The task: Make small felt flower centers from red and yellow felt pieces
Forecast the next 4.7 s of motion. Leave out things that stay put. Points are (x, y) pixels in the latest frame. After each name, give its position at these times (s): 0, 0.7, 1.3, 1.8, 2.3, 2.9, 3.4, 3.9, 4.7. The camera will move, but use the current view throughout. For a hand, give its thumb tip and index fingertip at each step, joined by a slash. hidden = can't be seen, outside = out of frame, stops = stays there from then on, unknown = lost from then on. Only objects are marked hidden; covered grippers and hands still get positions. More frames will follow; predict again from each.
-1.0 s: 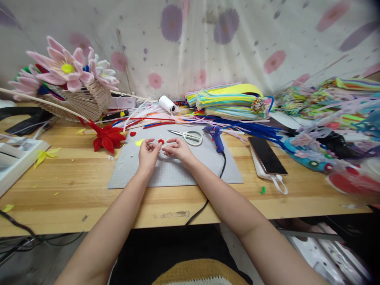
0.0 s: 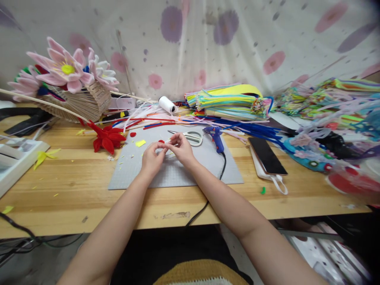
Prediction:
white-handled scissors: (191, 138) (191, 138) (183, 139) (175, 147) (179, 146) (187, 142) stops
left hand: (167, 148)/(166, 148) (166, 147)/(153, 144) (161, 145)/(148, 144) (162, 145)/(150, 143) (159, 144)/(145, 143) (166, 152)/(166, 144) (161, 156)/(166, 142) unknown
right hand: (164, 144)/(172, 139) (182, 137)/(181, 133) (188, 141)/(188, 140) (172, 155)/(177, 146) (177, 153)/(181, 145) (188, 144)/(192, 141) (189, 145)/(192, 139) (193, 144)/(194, 135) (192, 144)/(192, 136)

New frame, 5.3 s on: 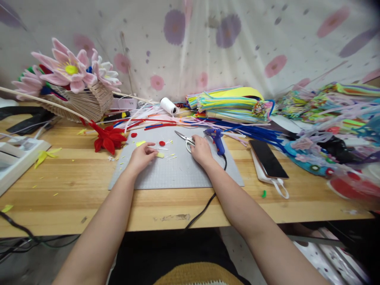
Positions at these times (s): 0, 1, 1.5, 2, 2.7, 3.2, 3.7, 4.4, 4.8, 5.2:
blue hot glue gun: (217, 139) (217, 139) (217, 139) (217, 139) (217, 139) (217, 139) (217, 139) (217, 139) (214, 128) (187, 144)
left hand: (159, 152)/(157, 145) (157, 147)/(156, 137) (154, 144)/(151, 138) (141, 139)/(133, 136) (151, 141)/(143, 138) (158, 145)/(153, 139) (161, 148)/(158, 139) (158, 148)/(153, 140) (161, 148)/(156, 141) (162, 148)/(157, 141)
right hand: (192, 146)/(191, 138) (176, 148)/(173, 143) (161, 146)/(157, 140) (166, 147)/(162, 140) (162, 141)/(165, 136) (161, 145)/(162, 139) (163, 147)/(163, 142) unknown

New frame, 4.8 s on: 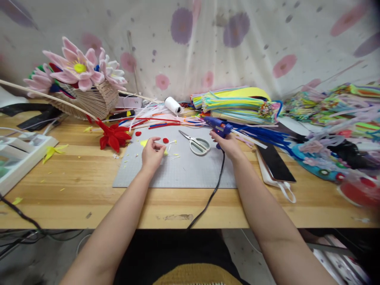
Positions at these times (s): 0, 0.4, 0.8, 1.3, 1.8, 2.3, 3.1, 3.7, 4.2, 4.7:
blue hot glue gun: (220, 128) (192, 144) (191, 144) (191, 144) (195, 142) (218, 136) (219, 139) stops
small yellow felt strip: (166, 153) (166, 153) (166, 153) (166, 153) (166, 153) (166, 153) (164, 151) (176, 144) (178, 145) (177, 142)
thin white stem: (168, 146) (168, 146) (168, 146) (168, 146) (169, 146) (159, 142) (144, 138) (162, 147) (163, 147) (165, 149)
left hand: (165, 147)/(160, 140) (166, 147)/(162, 140) (166, 147)/(162, 140) (166, 147)/(162, 140) (167, 147)/(162, 140) (158, 143)/(150, 138) (141, 138)/(132, 137) (162, 146)/(155, 139) (163, 147)/(157, 140) (151, 142)/(148, 136)
right hand: (209, 133)/(210, 135) (186, 150)/(190, 153) (185, 150)/(186, 150) (185, 150)/(186, 149) (190, 147)/(191, 147) (211, 139)/(217, 138) (164, 147)/(163, 147) (178, 138)/(181, 136) (179, 141)/(181, 138) (179, 138)/(181, 134)

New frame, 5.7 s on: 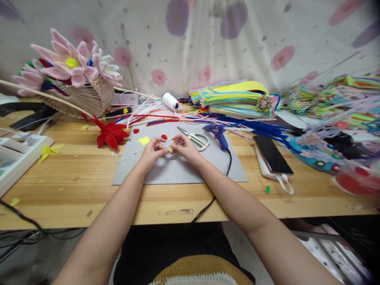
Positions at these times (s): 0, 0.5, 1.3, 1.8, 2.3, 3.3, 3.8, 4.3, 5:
small yellow felt strip: (170, 149) (171, 149) (175, 143) (172, 146) (172, 142) stops
left hand: (170, 151)/(165, 142) (170, 152)/(167, 142) (171, 147)/(167, 138) (172, 145)/(165, 139) (169, 144)/(161, 138) stops
right hand: (171, 146)/(173, 140) (171, 147)/(173, 140) (175, 140)/(180, 136) (172, 143)/(175, 138) stops

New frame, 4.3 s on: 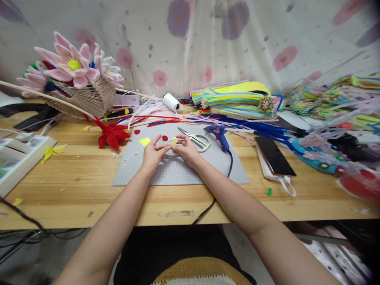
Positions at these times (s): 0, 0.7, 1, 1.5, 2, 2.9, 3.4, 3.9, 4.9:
left hand: (172, 146)/(162, 135) (170, 145)/(161, 136) (170, 144)/(162, 136) (168, 143)/(158, 137) (168, 142)/(156, 140) (169, 141)/(161, 138) (171, 143)/(161, 136) (170, 143)/(162, 136) (169, 143)/(157, 141)

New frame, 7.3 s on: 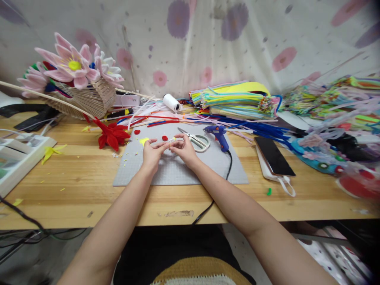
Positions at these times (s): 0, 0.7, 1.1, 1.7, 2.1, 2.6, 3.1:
blue hot glue gun: (218, 135) (218, 135) (218, 135) (211, 133) (207, 131) (193, 141) (193, 141)
right hand: (169, 148)/(175, 138) (169, 146)/(176, 138) (186, 146)/(189, 142) unknown

